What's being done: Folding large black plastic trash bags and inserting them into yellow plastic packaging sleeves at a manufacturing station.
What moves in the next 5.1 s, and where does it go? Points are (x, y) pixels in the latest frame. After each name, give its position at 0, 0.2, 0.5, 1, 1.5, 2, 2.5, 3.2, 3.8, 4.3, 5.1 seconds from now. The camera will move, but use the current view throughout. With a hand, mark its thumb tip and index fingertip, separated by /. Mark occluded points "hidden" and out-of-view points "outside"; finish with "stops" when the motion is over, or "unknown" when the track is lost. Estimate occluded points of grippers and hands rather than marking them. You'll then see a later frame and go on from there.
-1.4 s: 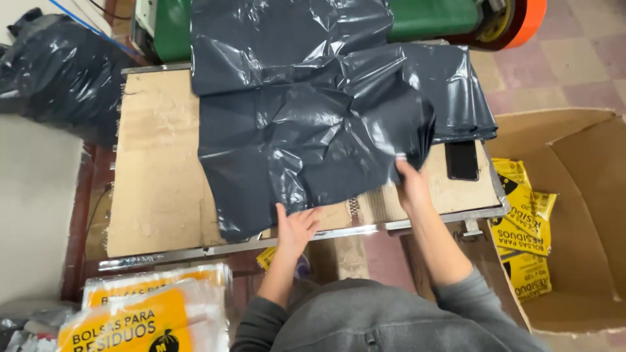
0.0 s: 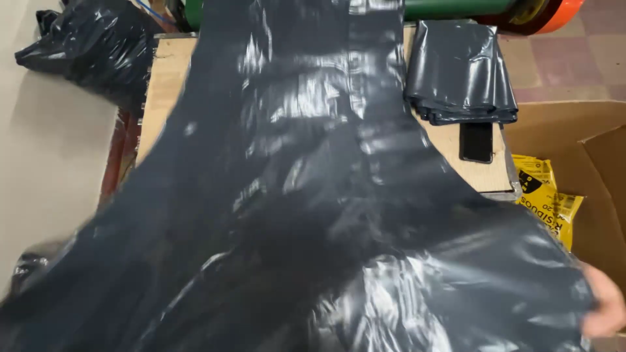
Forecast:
large black plastic trash bag: (298, 186) (292, 159) (282, 88) (283, 80) (281, 93) (295, 94) (294, 106) (290, 84) (285, 112) (289, 118) (355, 141)
right hand: (509, 253)/(493, 224) (512, 190)/(506, 181) (432, 39)/(428, 32) (401, 138)/(407, 149) (324, 132)/(324, 113) (378, 36)/(393, 30) (394, 74)/(390, 66) (394, 43)/(392, 38) (329, 126)/(327, 111) (357, 120)/(374, 98) (356, 176)/(344, 175)

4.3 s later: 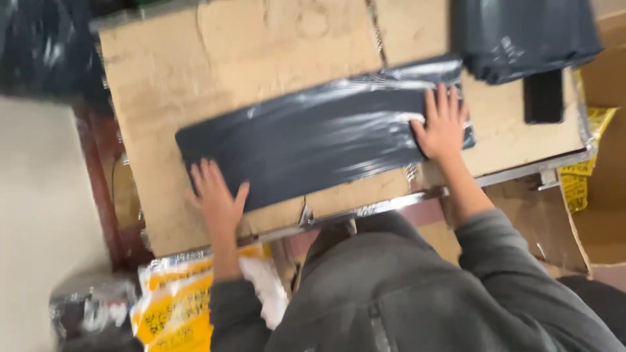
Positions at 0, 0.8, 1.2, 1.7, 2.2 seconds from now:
large black plastic trash bag: (323, 135) (397, 136) (429, 130) (419, 144) (362, 123)
left hand: (252, 187)/(214, 163) (325, 124)/(332, 145) (366, 132)/(348, 135) (411, 125)/(398, 116) (254, 293)/(240, 294)
right hand: (406, 122)/(425, 90) (407, 183)/(391, 182) (473, 159)/(459, 151) (440, 118)/(441, 99) (404, 112)/(401, 108)

